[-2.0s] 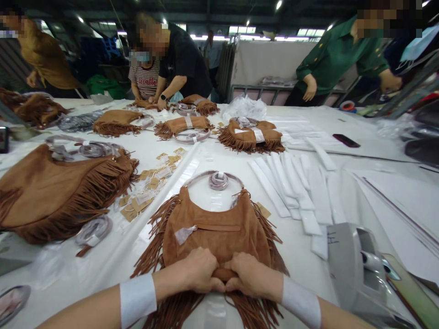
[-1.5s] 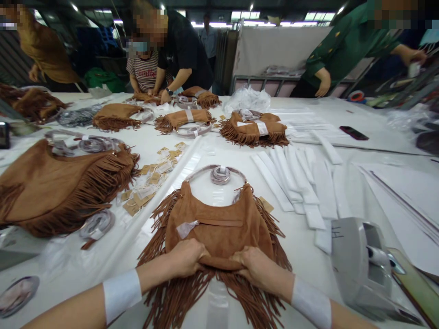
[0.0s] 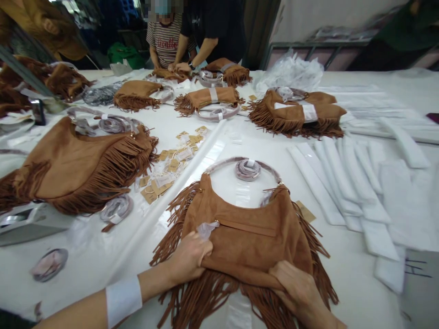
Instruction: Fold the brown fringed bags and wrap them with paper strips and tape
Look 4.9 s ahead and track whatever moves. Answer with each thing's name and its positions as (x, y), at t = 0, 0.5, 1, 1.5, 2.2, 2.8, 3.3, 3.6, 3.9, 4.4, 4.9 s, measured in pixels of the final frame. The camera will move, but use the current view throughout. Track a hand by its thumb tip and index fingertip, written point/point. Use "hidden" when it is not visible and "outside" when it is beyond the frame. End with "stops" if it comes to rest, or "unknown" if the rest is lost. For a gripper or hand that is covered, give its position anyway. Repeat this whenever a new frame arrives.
brown fringed suede bag: (246, 241) (243, 247) (242, 249) (242, 246) (245, 247) (243, 247) (243, 249) (241, 248) (242, 249) (239, 245) (244, 247)
left hand: (204, 259)/(204, 257) (225, 274)/(222, 273) (234, 310)/(234, 276) (223, 272)/(224, 269) (220, 260)/(212, 265) (217, 251)/(211, 253) (217, 250)/(210, 255) (215, 253)/(205, 252) (211, 250)/(201, 250) (250, 281)/(264, 269) (246, 279)/(266, 266)
right hand: (271, 280)/(269, 279) (262, 289)/(257, 280) (263, 309)/(248, 276) (262, 290)/(271, 284) (274, 276)/(280, 281) (274, 268)/(281, 276) (271, 269)/(273, 269) (267, 264)/(271, 264) (268, 263)/(271, 264) (269, 265)/(272, 265) (320, 267)/(321, 265)

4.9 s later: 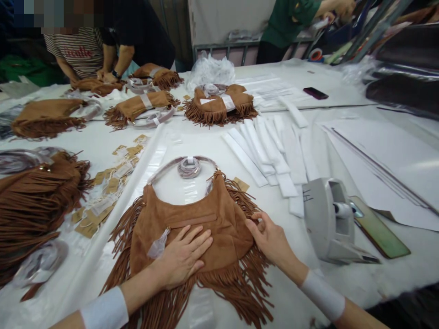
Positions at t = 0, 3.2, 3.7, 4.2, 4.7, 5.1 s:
brown fringed suede bag: (192, 233) hidden (191, 248) (185, 236) (188, 233) (191, 237)
white foam strip: (244, 160) (248, 158) (201, 217) (182, 244) (191, 242) (198, 241)
right hand: (247, 220)/(250, 219) (264, 179)/(260, 174) (217, 237)/(211, 229) (211, 248)/(211, 250) (217, 249)/(211, 251) (231, 233)/(230, 234)

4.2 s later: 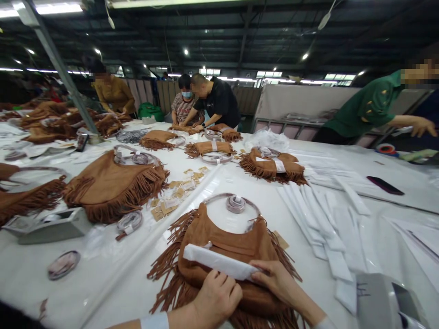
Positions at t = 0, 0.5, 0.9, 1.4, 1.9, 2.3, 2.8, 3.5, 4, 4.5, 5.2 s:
white foam strip: (221, 262) (223, 269) (229, 271) (227, 269) (232, 273) (230, 272) (230, 270) (229, 266) (226, 265) (230, 269) (234, 267)
translucent paper strip: hidden hidden hidden hidden hidden hidden hidden (239, 223) (234, 221) (233, 215) (229, 209)
left hand: (237, 290)/(234, 292) (239, 300)/(229, 272) (232, 287)/(227, 271) (234, 279)/(228, 270) (232, 274)/(231, 268) (230, 270)/(227, 272) (232, 265)/(227, 270) (229, 279)/(239, 270) (229, 278)/(238, 270) (227, 278)/(234, 272) (223, 276)/(233, 272)
right hand: (253, 272)/(250, 276) (253, 281)/(245, 281) (267, 276)/(264, 279) (264, 276)/(260, 281) (238, 279)/(243, 274) (239, 275)/(243, 278) (239, 270)/(243, 277) (245, 222)/(245, 227) (233, 222)/(234, 220) (230, 214)/(232, 209) (229, 193)/(228, 194)

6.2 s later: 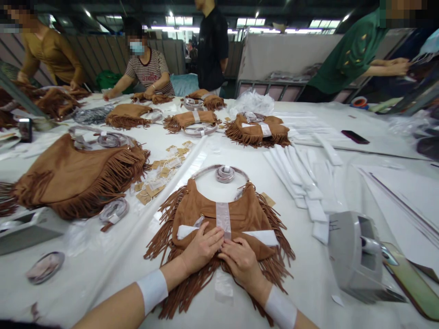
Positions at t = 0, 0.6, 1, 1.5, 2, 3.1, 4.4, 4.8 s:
translucent paper strip: (223, 219) (222, 220) (223, 222) (221, 222) (222, 230) stops
left hand: (218, 246)/(226, 240) (212, 255)/(225, 243) (212, 253)/(224, 245) (217, 265)/(226, 247) (210, 262)/(225, 250) (216, 265)/(226, 250) (221, 263)/(227, 250) (216, 269)/(226, 255)
right hand: (224, 251)/(220, 253) (220, 225)/(217, 211) (218, 216)/(216, 203) (224, 245)/(219, 227) (255, 281)/(238, 269) (265, 321)/(259, 316) (222, 290)/(214, 287) (224, 272)/(215, 272)

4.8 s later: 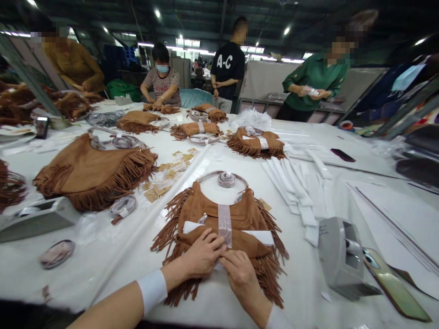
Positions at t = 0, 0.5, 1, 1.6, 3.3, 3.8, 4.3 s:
left hand: (219, 261)/(228, 249) (224, 246)/(226, 223) (222, 239)/(228, 217) (230, 261)/(232, 244) (224, 265)/(232, 250) unknown
right hand: (227, 261)/(218, 262) (231, 241)/(225, 243) (231, 235)/(232, 242) (230, 233)/(232, 238) unknown

